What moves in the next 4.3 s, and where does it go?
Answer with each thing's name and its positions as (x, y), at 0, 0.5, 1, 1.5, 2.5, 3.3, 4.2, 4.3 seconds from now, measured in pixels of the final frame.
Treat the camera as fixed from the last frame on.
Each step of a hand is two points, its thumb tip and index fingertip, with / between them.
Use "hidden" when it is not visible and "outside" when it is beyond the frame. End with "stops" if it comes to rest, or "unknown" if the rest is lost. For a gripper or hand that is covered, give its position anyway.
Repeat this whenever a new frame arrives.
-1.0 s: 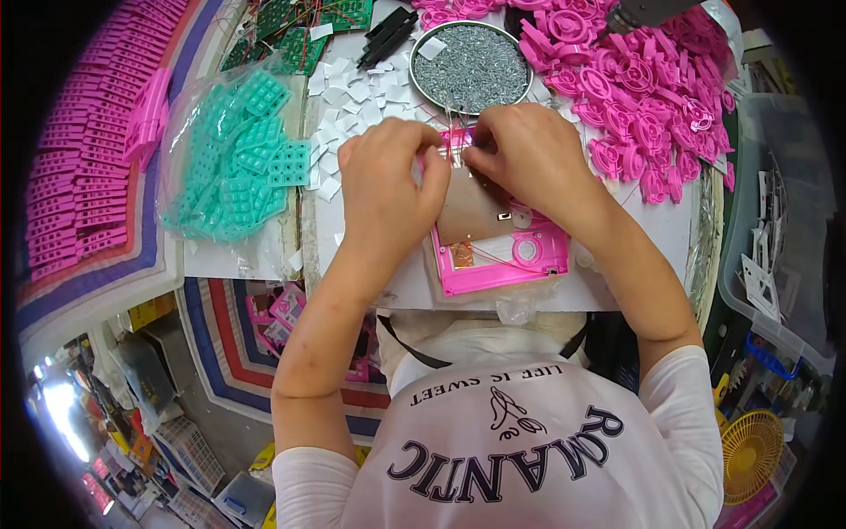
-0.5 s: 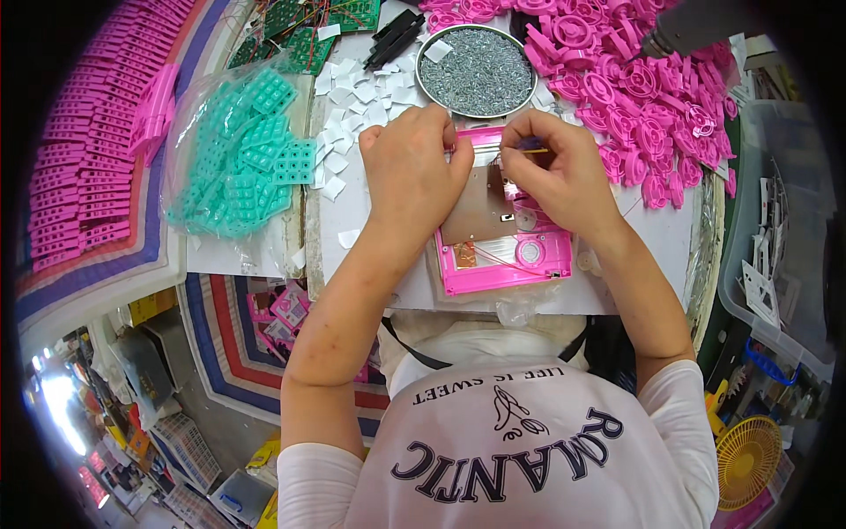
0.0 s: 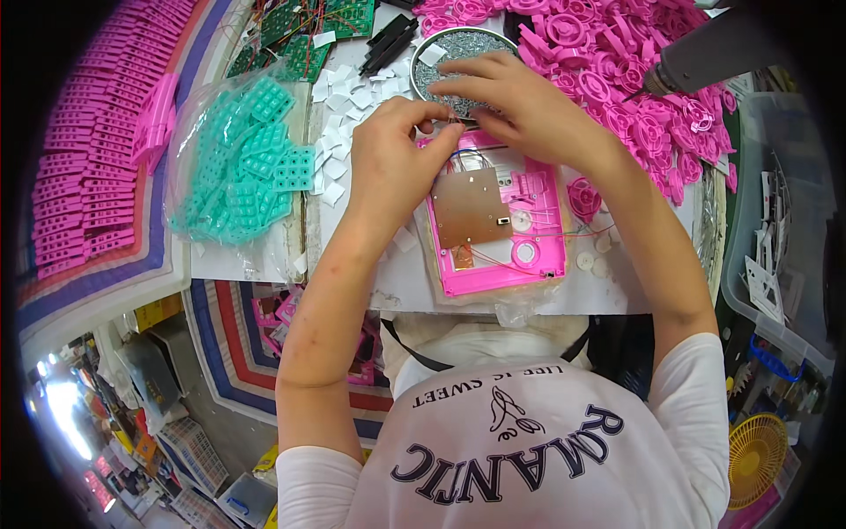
brown circuit board with wires: (471, 206) (467, 211) (461, 218) (480, 216) (483, 209) (477, 208) (482, 229) (483, 231)
left hand: (449, 131)/(440, 118) (440, 145)/(444, 133) (473, 167)/(471, 158) (478, 199)/(483, 189) (471, 192)/(476, 182) (452, 189)/(450, 174) (494, 183)/(498, 173) (494, 185)/(498, 175)
right hand: (477, 111)/(444, 90) (477, 176)/(478, 166) (504, 243)/(470, 232) (480, 117)/(476, 109) (482, 146)/(492, 150) (494, 118)/(505, 115) (528, 228)/(533, 219) (528, 226)/(534, 217)

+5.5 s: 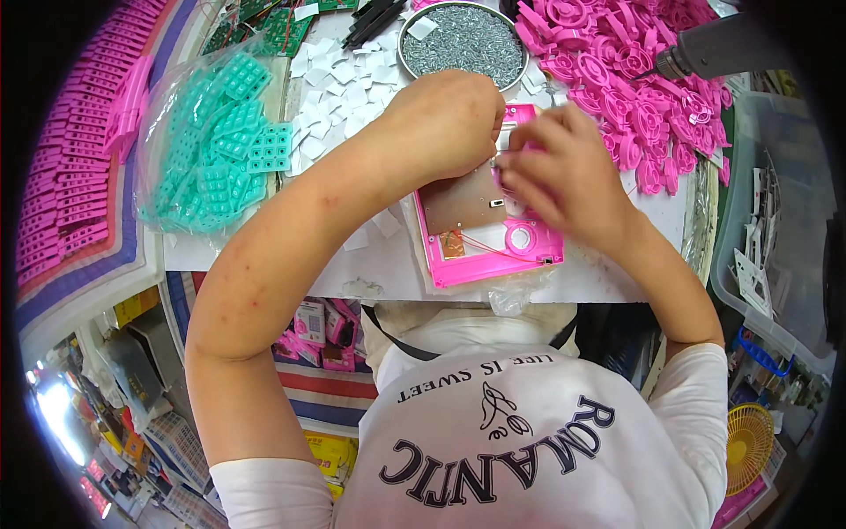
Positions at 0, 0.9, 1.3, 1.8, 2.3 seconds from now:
left hand: (482, 143)/(477, 139) (462, 71)/(446, 66) (464, 124)/(457, 111) (464, 150)/(467, 142) (462, 164)/(467, 155)
right hand: (510, 178)/(513, 162) (528, 212)/(511, 174) (517, 171)/(515, 147) (506, 160)/(495, 130) (528, 125)/(506, 93)

